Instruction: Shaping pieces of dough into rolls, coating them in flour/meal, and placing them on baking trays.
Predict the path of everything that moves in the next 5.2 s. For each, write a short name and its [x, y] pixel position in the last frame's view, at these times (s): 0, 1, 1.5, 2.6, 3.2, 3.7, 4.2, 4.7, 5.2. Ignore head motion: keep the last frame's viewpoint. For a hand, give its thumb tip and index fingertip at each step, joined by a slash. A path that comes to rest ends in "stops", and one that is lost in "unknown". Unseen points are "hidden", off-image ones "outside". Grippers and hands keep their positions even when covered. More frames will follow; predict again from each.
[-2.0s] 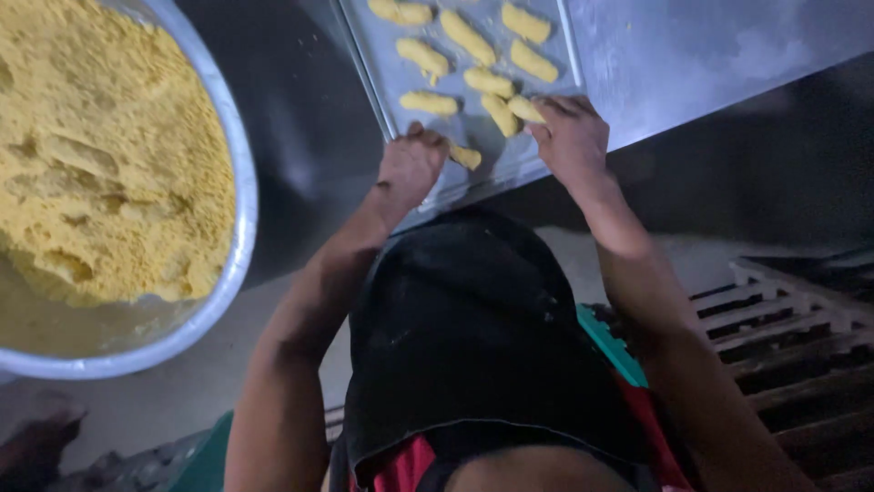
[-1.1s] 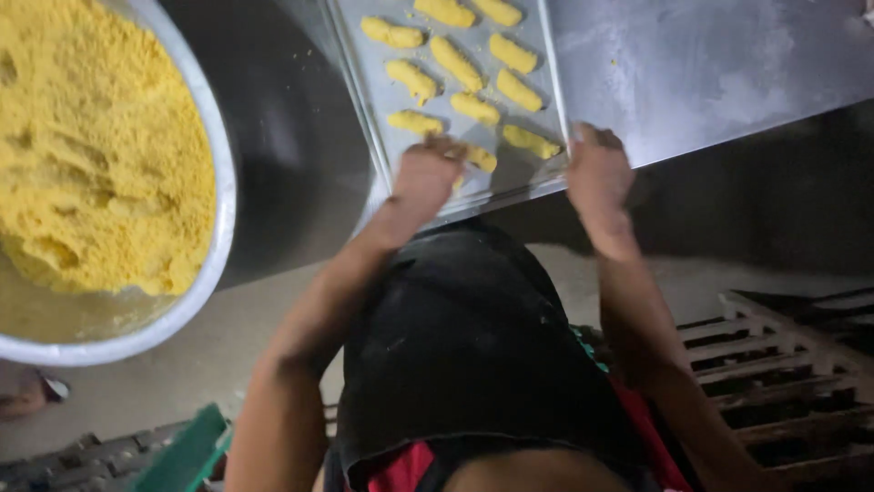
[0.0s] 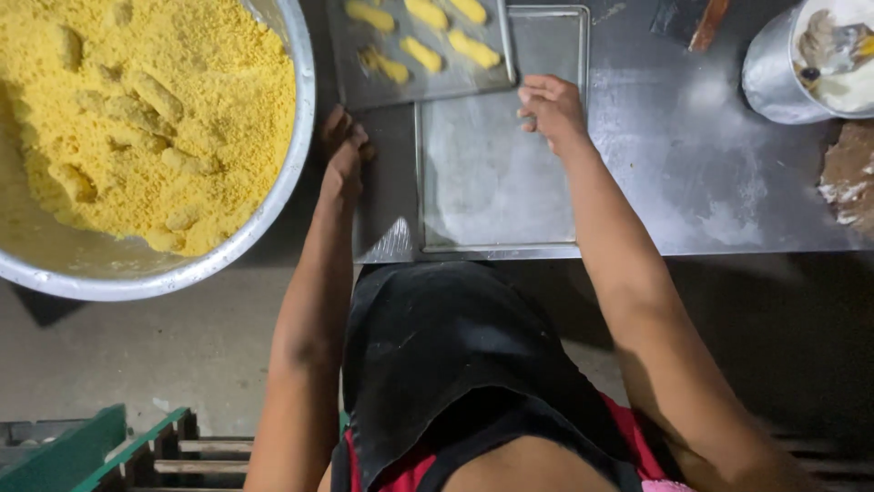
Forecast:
metal baking tray: [421, 41] outside outside hidden hidden hidden hidden hidden hidden
handful of coated dough rolls: hidden hidden hidden [130, 154] [463, 74] [489, 82] [508, 87] [503, 109] [459, 78]
handful of coated dough rolls: hidden hidden [186, 102] [195, 143] [524, 84] [534, 68] [572, 85] [562, 102] [590, 89]
left hand: [365, 135]/[356, 125] [127, 160]/[119, 163] [113, 67]/[112, 70] [123, 143]/[118, 122] [458, 74]/[473, 53] [484, 72]/[494, 71] [527, 112]/[530, 101] [490, 120]/[498, 108] [351, 61]/[355, 47]
right hand: [525, 99]/[525, 85] [208, 87]/[198, 69] [165, 106]/[166, 85] [160, 131]/[164, 94] [512, 89]/[518, 73] [540, 80]/[550, 61] [581, 115]/[587, 79] [547, 121]/[552, 97] [585, 93]/[587, 72]

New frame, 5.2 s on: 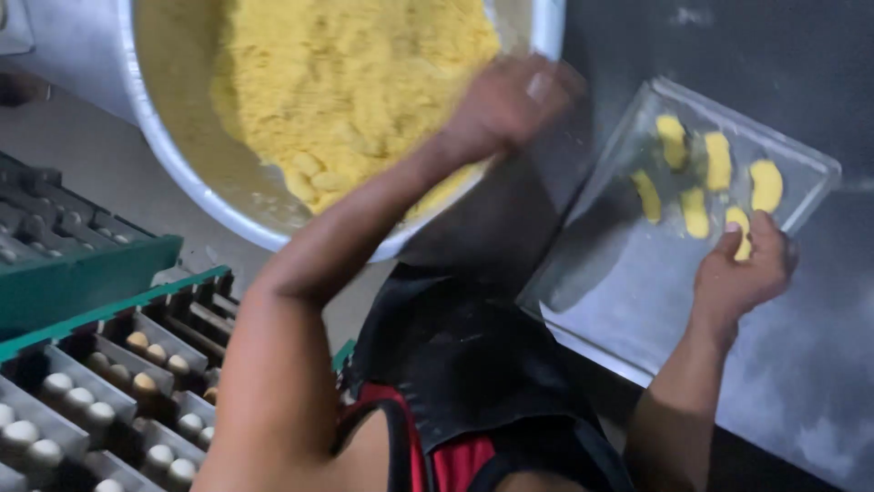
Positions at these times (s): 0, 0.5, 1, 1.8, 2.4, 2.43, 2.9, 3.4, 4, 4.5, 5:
handful of coated dough rolls: [737, 232] [701, 206] stops
handful of coated dough rolls: hidden hidden [293, 167] [309, 178] [259, 127] [265, 131] [282, 138] [311, 120] [566, 218] [560, 222] [600, 232]
handful of coated dough rolls: hidden hidden [376, 150] [362, 190] [400, 124] [398, 127] [394, 177] [384, 154] [614, 220] [650, 217] [644, 254]
left hand: [537, 90]/[548, 79] [321, 129]/[325, 101] [293, 169]/[307, 146] [294, 186]/[313, 171] [258, 147]/[272, 129] [263, 149]/[276, 132] [280, 149]/[294, 131] [319, 147]/[332, 114] [551, 214]/[572, 218] [541, 243]/[570, 221] [601, 259]/[617, 254]
right hand: [731, 233]/[747, 216] [356, 113]/[353, 83] [335, 167]/[347, 143] [342, 205]/[347, 182] [356, 148]/[364, 132] [356, 149]/[364, 132] [375, 201]/[381, 182] [348, 145]/[358, 129] [595, 229]/[610, 219] [648, 234]/[664, 219] [646, 282]/[657, 269]

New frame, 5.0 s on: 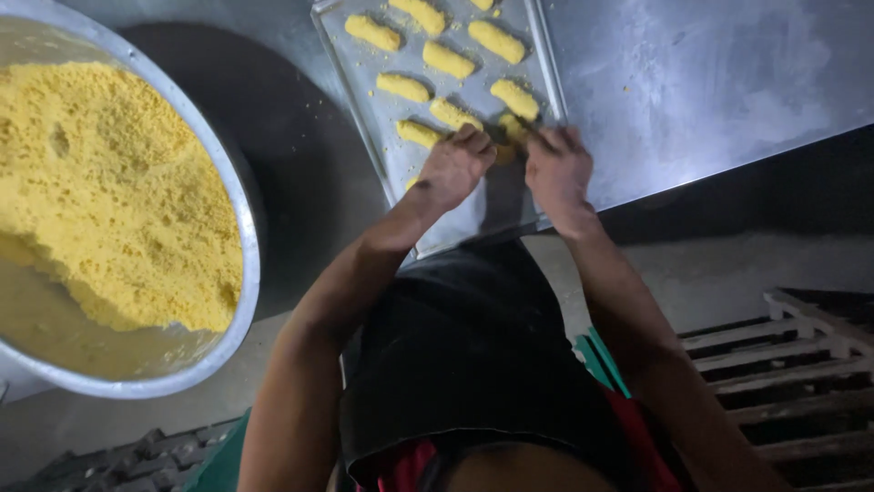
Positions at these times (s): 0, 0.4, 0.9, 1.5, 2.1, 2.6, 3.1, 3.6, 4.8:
metal baking tray: [447, 109] [447, 109] [447, 109] [447, 109] [447, 109] [447, 109] [447, 109] [447, 109] [405, 133]
handful of coated dough rolls: [457, 148] [435, 165] [451, 162] hidden hidden hidden hidden hidden hidden
handful of coated dough rolls: [516, 130] [492, 124] [537, 124] [532, 129] [532, 129] [532, 129] [532, 129] hidden hidden
handful of coated dough rolls: hidden hidden hidden hidden hidden [258, 244] [297, 122] [466, 160] outside
left hand: [475, 169]/[484, 154] [422, 175]/[426, 161] [427, 140]/[424, 137] [133, 221]/[119, 190] [138, 220]/[129, 205] [54, 288]/[24, 272] [93, 273]/[71, 256] [368, 214]/[379, 207] [356, 269]/[355, 259]
right hand: [532, 152]/[526, 136] [476, 149]/[472, 139] [549, 149]/[546, 134] [124, 173]/[96, 153] [80, 177]/[63, 151] [159, 291]/[157, 290] [157, 218]/[152, 187] [438, 192]/[441, 165] [535, 214]/[536, 195]

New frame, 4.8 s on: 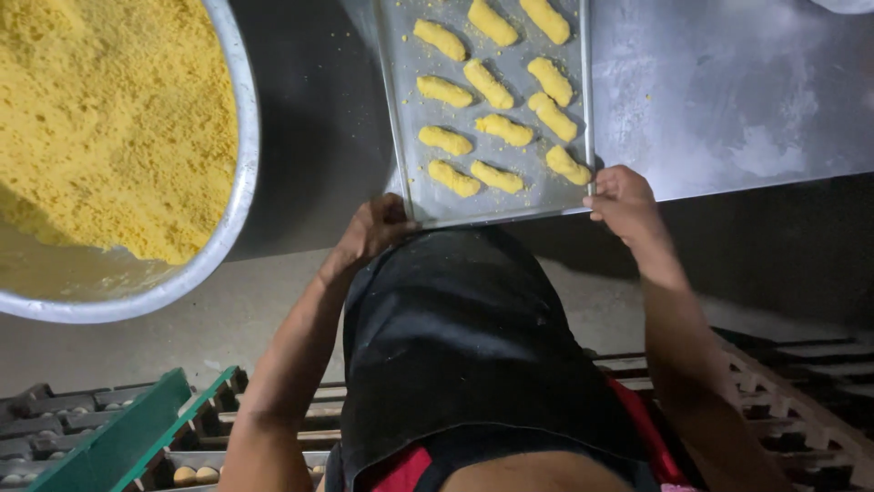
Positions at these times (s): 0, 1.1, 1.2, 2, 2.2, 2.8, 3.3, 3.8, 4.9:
metal baking tray: [492, 96] outside outside stops
large metal basin of yellow crumbs: [102, 137] [102, 137] [102, 137] [102, 137] [102, 137] [102, 137] [91, 138] [108, 108] [108, 108]
left hand: [416, 223]/[412, 215] outside [367, 6]/[366, 2] [390, 135]/[379, 117] [217, 174]/[202, 161] [112, 243]/[85, 232] [106, 250]/[80, 238] [107, 135]/[99, 125] [104, 187]/[74, 177]
right hand: [585, 198]/[589, 181] outside outside [510, 80]/[524, 48] [281, 113]/[264, 76] [141, 39]/[124, 6] [122, 142]/[99, 87] [255, 132]/[251, 105] [255, 171]/[294, 138]

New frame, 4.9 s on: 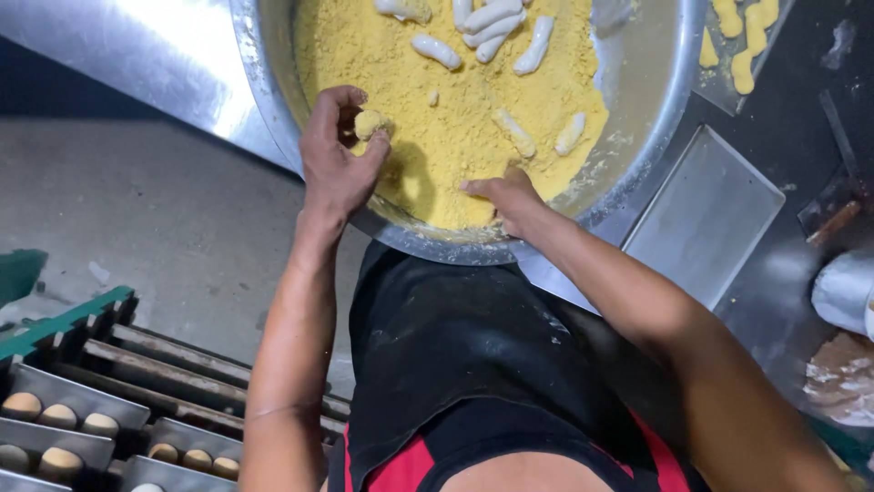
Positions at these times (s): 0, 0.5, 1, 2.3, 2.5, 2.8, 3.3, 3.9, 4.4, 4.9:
large metal basin of yellow crumbs: [471, 89] [471, 89] [471, 89] [471, 89] [471, 89] [471, 89] [471, 89] [471, 89] [471, 89] [440, 15]
coated dough roll: [371, 126] [349, 106] [349, 78] [681, 202] [692, 196] [671, 199] [674, 166] [735, 193] [766, 245] [766, 245]
handful of coated dough rolls: hidden [431, 164] [442, 166] [690, 242] [727, 224] [712, 204] [731, 212] [755, 216] [746, 219] [746, 219]
left hand: [381, 131]/[361, 99] [367, 114]/[349, 80] [359, 106]/[346, 64] [675, 215]/[688, 189] [688, 200]/[704, 186] [674, 192]/[679, 194] [688, 201]/[693, 201] [676, 197]/[700, 195] [349, 92]/[319, 67] [333, 159]/[307, 126]
right hand: [466, 185]/[499, 172] [422, 180]/[424, 144] [436, 172]/[428, 156] [679, 237]/[681, 219] [704, 226]/[725, 215] [707, 221]/[722, 205] [715, 226]/[726, 218] [732, 230]/[752, 224] [655, 123]/[661, 94] [542, 137]/[554, 109]

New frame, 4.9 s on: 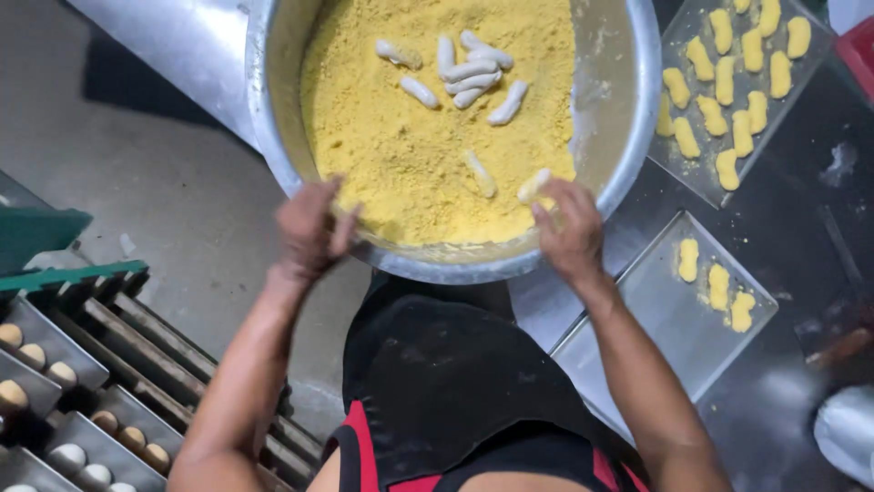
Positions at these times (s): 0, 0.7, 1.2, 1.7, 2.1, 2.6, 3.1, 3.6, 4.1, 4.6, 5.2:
large metal basin of yellow crumbs: [453, 102] [506, 104] [481, 123] [523, 158] stops
batch of pale dough rolls: [468, 75] [468, 75] [468, 75] [468, 75] [468, 75] [527, 118] [531, 109] [520, 105] [532, 144] [509, 153] [535, 127]
left hand: [356, 201]/[340, 172] [448, 183]/[433, 156] [293, 93]/[298, 88] unknown
right hand: [534, 202]/[545, 180] [592, 148]/[615, 128] [578, 123]/[587, 113] [579, 140]/[586, 135] [546, 169]/[548, 166] [615, 146]/[609, 147] [624, 104]/[615, 104] [525, 109]/[539, 77] [566, 132]/[584, 86] [513, 45]/[526, 33] [549, 47]/[546, 49]

